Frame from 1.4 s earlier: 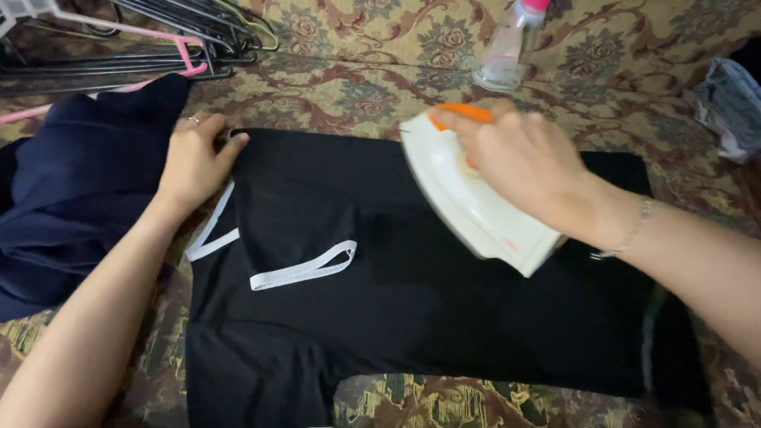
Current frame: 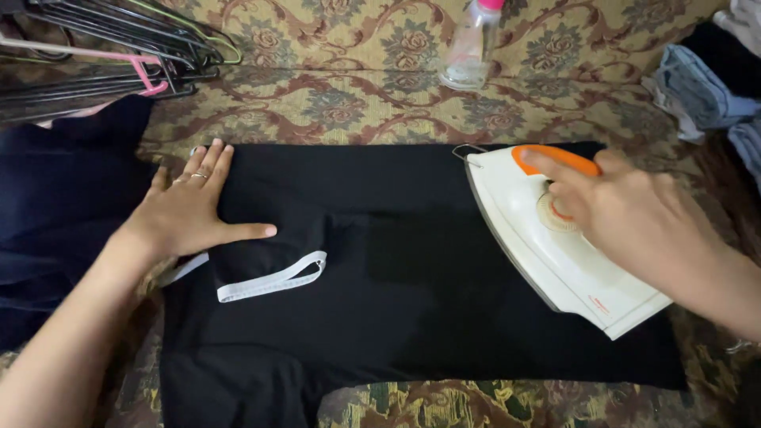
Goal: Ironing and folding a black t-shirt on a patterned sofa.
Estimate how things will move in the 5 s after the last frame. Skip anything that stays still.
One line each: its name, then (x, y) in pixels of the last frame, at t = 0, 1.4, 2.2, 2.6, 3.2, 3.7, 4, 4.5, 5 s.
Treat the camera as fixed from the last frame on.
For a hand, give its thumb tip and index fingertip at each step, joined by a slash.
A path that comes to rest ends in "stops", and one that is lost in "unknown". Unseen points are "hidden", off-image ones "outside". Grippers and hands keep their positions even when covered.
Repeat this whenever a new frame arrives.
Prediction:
white and orange iron: (565, 235) (584, 261) (584, 261) (548, 239) (588, 207) (633, 213) (652, 193) (706, 236) (657, 222)
black t-shirt with white trim: (404, 267) (389, 280) (400, 275) (400, 275) (400, 275) (400, 275) (400, 275) (407, 274) (418, 278)
left hand: (266, 234)/(225, 144) (218, 148)/(214, 139) (280, 164)/(276, 134) (424, 197)/(422, 149) (442, 206)/(430, 146) (509, 198)/(502, 144) (530, 188)/(522, 133) (557, 138)/(550, 132) (582, 140)/(586, 130)
right hand: (558, 201)/(532, 160) (576, 151)/(587, 148) (658, 219)/(613, 175) (534, 217)/(504, 165) (575, 162)/(559, 118) (628, 162)/(621, 117) (653, 151)/(654, 120) (718, 189)/(691, 145) unknown

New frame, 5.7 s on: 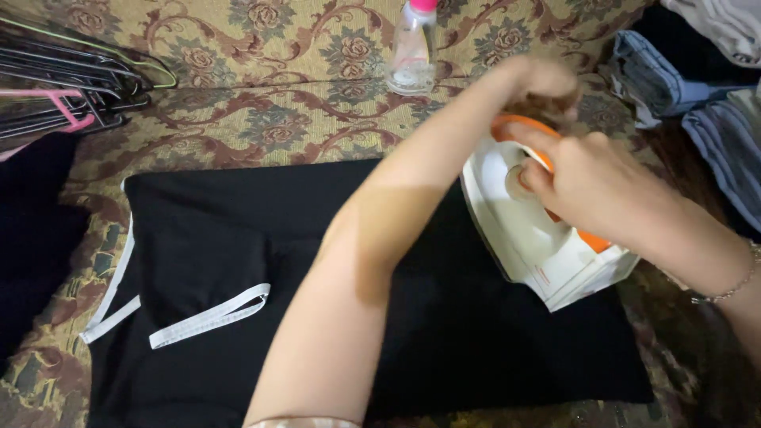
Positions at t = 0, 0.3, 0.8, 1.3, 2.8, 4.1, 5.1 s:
white and orange iron: (541, 214) (600, 207) (588, 219) (234, 275) (192, 291) (362, 259) (176, 375)
black t-shirt with white trim: (398, 291) (398, 291) (398, 291) (398, 291) (398, 291) (398, 291) (302, 361)
left hand: (579, 102)/(578, 103) (497, 138)/(495, 107) (229, 236)/(215, 187) (117, 227)/(99, 180) (20, 192)/(55, 163) (134, 312)/(138, 252) outside
right hand: (523, 167)/(508, 127) (583, 164)/(579, 118) (568, 168)/(542, 124) (197, 231)/(145, 177) (122, 240)/(99, 182) (328, 215)/(302, 153) (127, 369)/(52, 327)

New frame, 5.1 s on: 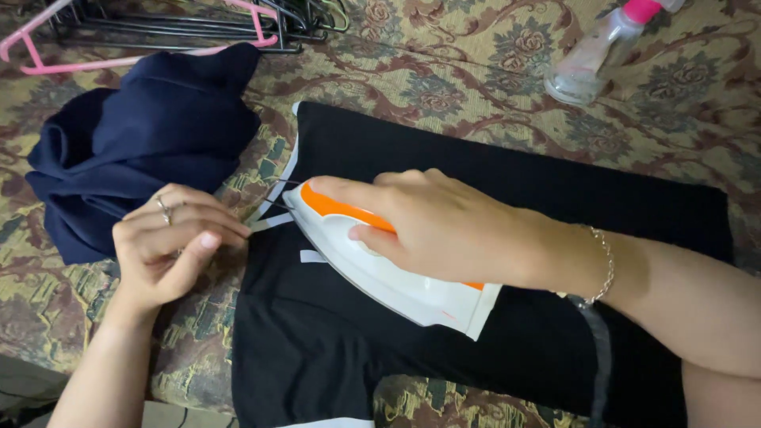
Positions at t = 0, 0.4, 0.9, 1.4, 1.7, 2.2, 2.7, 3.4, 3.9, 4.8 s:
white and orange iron: (392, 256) (335, 227) (448, 300) (599, 362) (619, 360) (630, 363) (624, 364) (614, 361) (603, 311) (373, 138)
black t-shirt with white trim: (476, 285) (493, 269) (493, 269) (493, 269) (502, 273) (500, 262) (492, 262) (466, 260) (431, 262) (461, 265)
left hand: (221, 232)/(234, 237) (190, 194)/(218, 211) (243, 233)/(266, 201) (357, 283)/(374, 231) (382, 273)/(398, 233) (362, 264)/(402, 224) (370, 112)/(398, 101) (311, 141)/(309, 88) (307, 168)/(300, 97) (295, 158)/(291, 97)
right hand: (356, 237)/(307, 183) (286, 184)/(250, 136) (410, 284)/(359, 219) (594, 364)/(552, 284) (612, 359)/(589, 276) (632, 367)/(598, 277) (619, 362)/(589, 276) (610, 372)/(577, 288) (583, 300)/(550, 200) (335, 59)/(332, 30)

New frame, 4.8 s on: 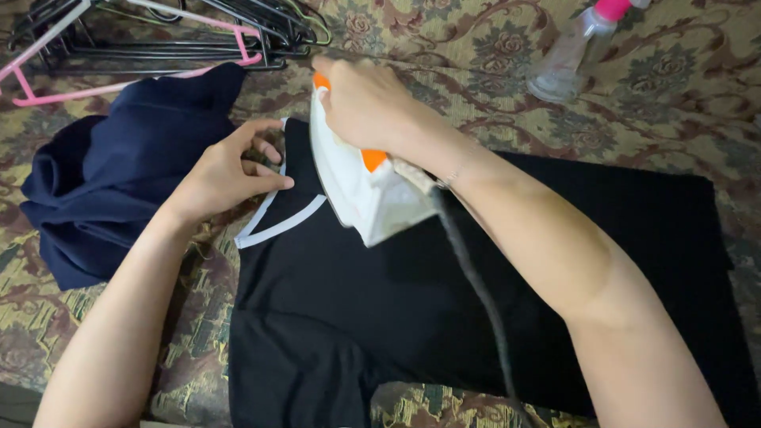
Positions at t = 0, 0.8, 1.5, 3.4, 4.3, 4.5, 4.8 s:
white and orange iron: (363, 166) (356, 192) (455, 206) outside stops
black t-shirt with white trim: (452, 279) (452, 279) (452, 279) (452, 279) (485, 214) (482, 197) (483, 207)
left hand: (287, 187)/(282, 127) (257, 139)/(256, 105) (305, 178)/(311, 134) (226, 323)/(270, 286) (240, 148)/(248, 165) (277, 116)/(286, 126) (291, 137)/(295, 134)
right hand: (322, 92)/(319, 63) (323, 115)/(305, 74) (426, 127)/(418, 88) outside outside (713, 189)/(704, 188) (680, 212)/(689, 207)

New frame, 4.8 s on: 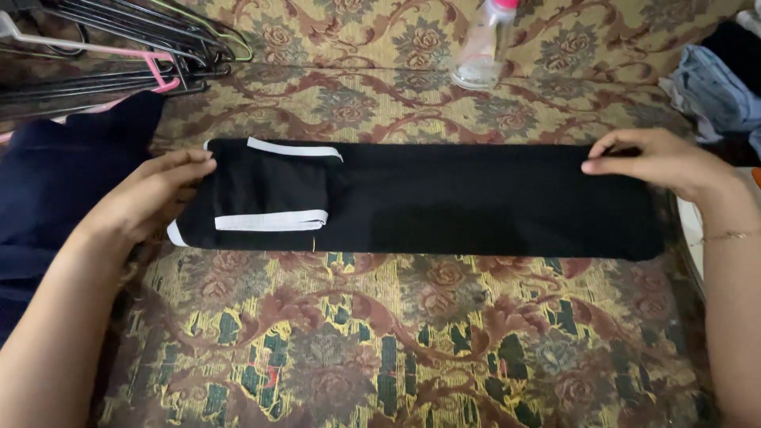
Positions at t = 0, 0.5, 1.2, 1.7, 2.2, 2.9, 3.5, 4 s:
black t-shirt with white trim: (422, 199) (422, 198) (421, 201) (422, 200) (430, 203) (424, 210) (433, 212) (420, 207)
left hand: (207, 164)/(214, 160) (210, 225)/(203, 174) (205, 246)/(202, 176) (213, 246)/(198, 175) (204, 250)/(201, 173) (197, 252)/(195, 177) (201, 266)/(196, 177) (275, 225)/(255, 169)
right hand: (586, 171)/(594, 165) (619, 209)/(653, 157) (644, 181)/(674, 149) (620, 168)/(645, 150) (324, 233)/(302, 213) (303, 135)/(311, 125) (254, 112)/(254, 98) (291, 221)/(289, 167)

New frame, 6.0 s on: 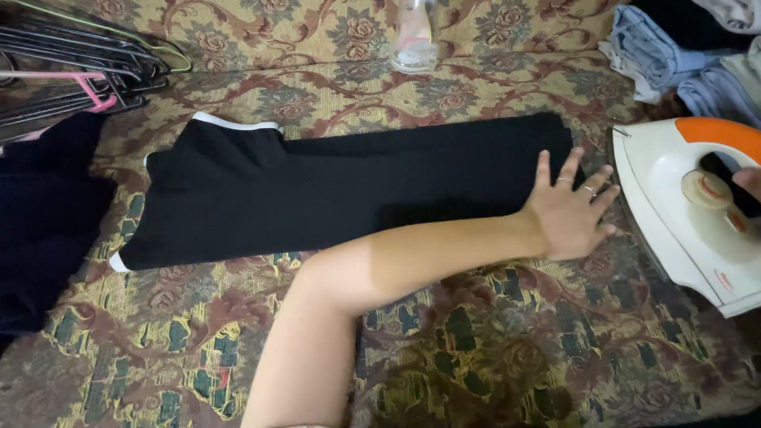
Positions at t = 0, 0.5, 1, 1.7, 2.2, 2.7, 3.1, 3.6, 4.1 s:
white and orange iron: hidden hidden (652, 245) (353, 219) (444, 233) (502, 184) (582, 229) (614, 200) (625, 193)
black t-shirt with white trim: (357, 190) (362, 192) (338, 199) stops
left hand: (612, 228)/(612, 185) (541, 138)/(540, 124) (492, 137)/(503, 122) (298, 169)/(296, 146) (327, 196)/(313, 153) (430, 201)/(422, 152) (462, 225)/(439, 154) (513, 176)/(502, 126) (527, 161)/(509, 112)

